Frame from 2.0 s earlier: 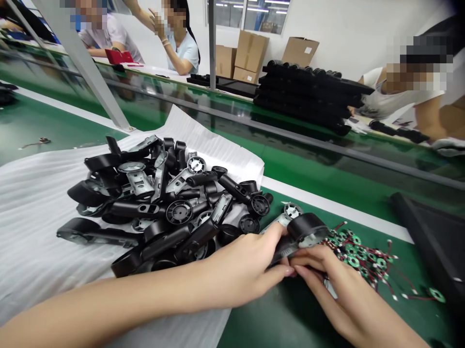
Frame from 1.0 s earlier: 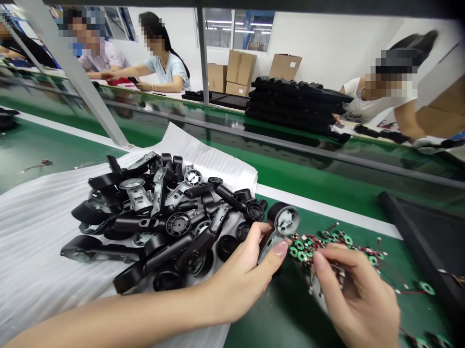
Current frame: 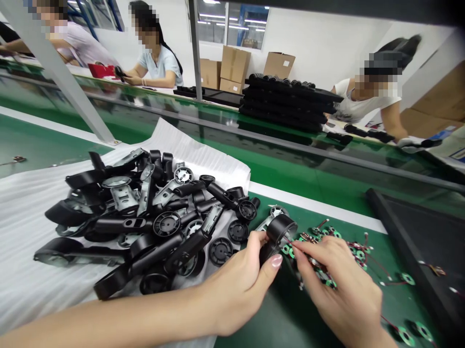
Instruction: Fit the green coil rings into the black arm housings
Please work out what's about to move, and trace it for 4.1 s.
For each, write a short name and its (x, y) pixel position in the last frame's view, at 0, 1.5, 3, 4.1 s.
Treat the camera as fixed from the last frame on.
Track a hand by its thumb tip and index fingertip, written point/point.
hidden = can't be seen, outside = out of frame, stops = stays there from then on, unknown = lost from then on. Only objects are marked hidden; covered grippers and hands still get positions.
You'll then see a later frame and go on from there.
black arm housing: (275, 240) (276, 256) (272, 254) (279, 250)
green coil ring with wires: (317, 263) (317, 261) (305, 262) (293, 251)
left hand: (281, 255)/(279, 247) (288, 263)/(279, 259) (270, 264)/(275, 266) (278, 262)/(272, 251)
right hand: (299, 253)/(291, 249) (298, 254)/(297, 259) (296, 267)/(290, 245) (290, 254)/(288, 232)

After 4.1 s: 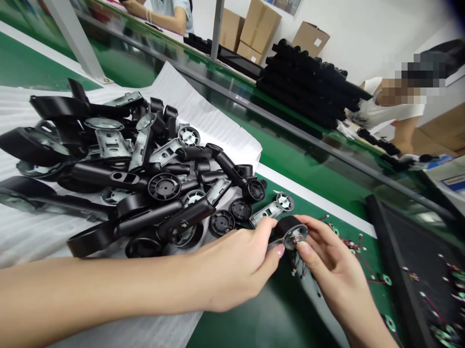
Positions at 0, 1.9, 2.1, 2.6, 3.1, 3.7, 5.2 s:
black arm housing: (238, 175) (235, 180) (275, 182) (278, 233) (273, 211) stops
green coil ring with wires: hidden hidden hidden hidden hidden (319, 228) (320, 259)
left hand: (285, 247)/(274, 235) (284, 269)/(289, 261) (284, 237)/(294, 258) (291, 226)/(294, 240) (295, 228)/(283, 229) (290, 246)/(287, 229) (277, 207)/(284, 231)
right hand: (296, 241)/(296, 220) (236, 190)/(230, 175) (279, 184)/(272, 174) (321, 263)/(309, 240) (311, 213)/(305, 209) (324, 232)/(319, 224) (300, 242)/(300, 238)

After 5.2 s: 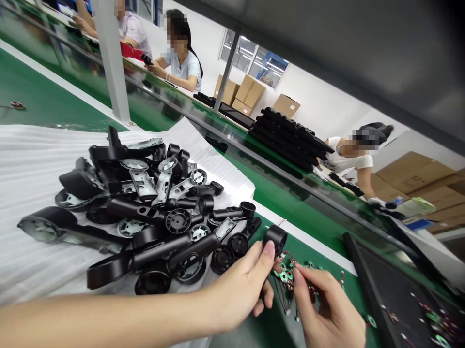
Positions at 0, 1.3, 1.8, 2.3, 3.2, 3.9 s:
black arm housing: (270, 249) (271, 282) (273, 283) (273, 271) (273, 267) (279, 264)
green coil ring with wires: (312, 293) (311, 288) (311, 286) (304, 287) (296, 277) (295, 273)
left hand: (275, 243)/(281, 266) (279, 252)/(284, 294) (278, 259)/(282, 283) (274, 276)/(277, 288) (266, 278)/(277, 284) (279, 274)/(283, 284)
right hand: (295, 277)/(295, 273) (298, 279)/(290, 276) (293, 283)/(289, 284) (287, 282)/(283, 282) (291, 281)/(288, 275) (294, 281)/(294, 276)

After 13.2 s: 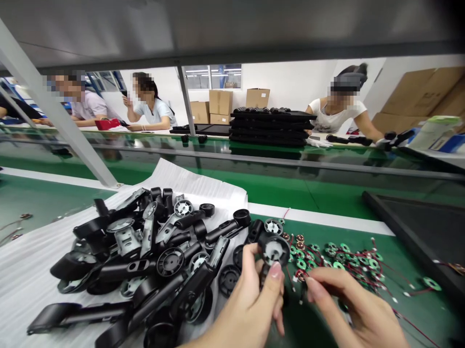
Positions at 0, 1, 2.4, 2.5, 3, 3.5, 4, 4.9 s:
black arm housing: (272, 263) hidden hidden (285, 274) (288, 279) (289, 282) (291, 283) (302, 293)
green coil ring with wires: (320, 288) hidden (308, 281) (305, 281) (303, 277) (304, 281) (302, 279) (319, 298)
right hand: (310, 288)/(305, 287) (306, 295)/(303, 311) (312, 289)/(301, 279) (310, 291)/(300, 283) (306, 284)/(298, 281) (305, 283)/(298, 284) (305, 278)/(310, 276) (320, 300)/(327, 285)

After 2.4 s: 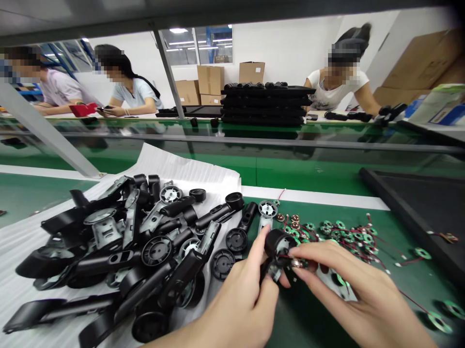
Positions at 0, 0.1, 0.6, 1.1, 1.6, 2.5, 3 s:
black arm housing: hidden (276, 256) (280, 261) (281, 265) (283, 265) (293, 276) (293, 276)
green coil ring with wires: (300, 263) (297, 263) (295, 260) (296, 263) (294, 262) (311, 280) (312, 285)
right hand: (304, 271)/(293, 262) (302, 273)/(292, 266) (298, 266)/(290, 264) (298, 266)/(290, 266) (298, 260)/(303, 258) (312, 282)/(320, 267) (309, 285)/(300, 251)

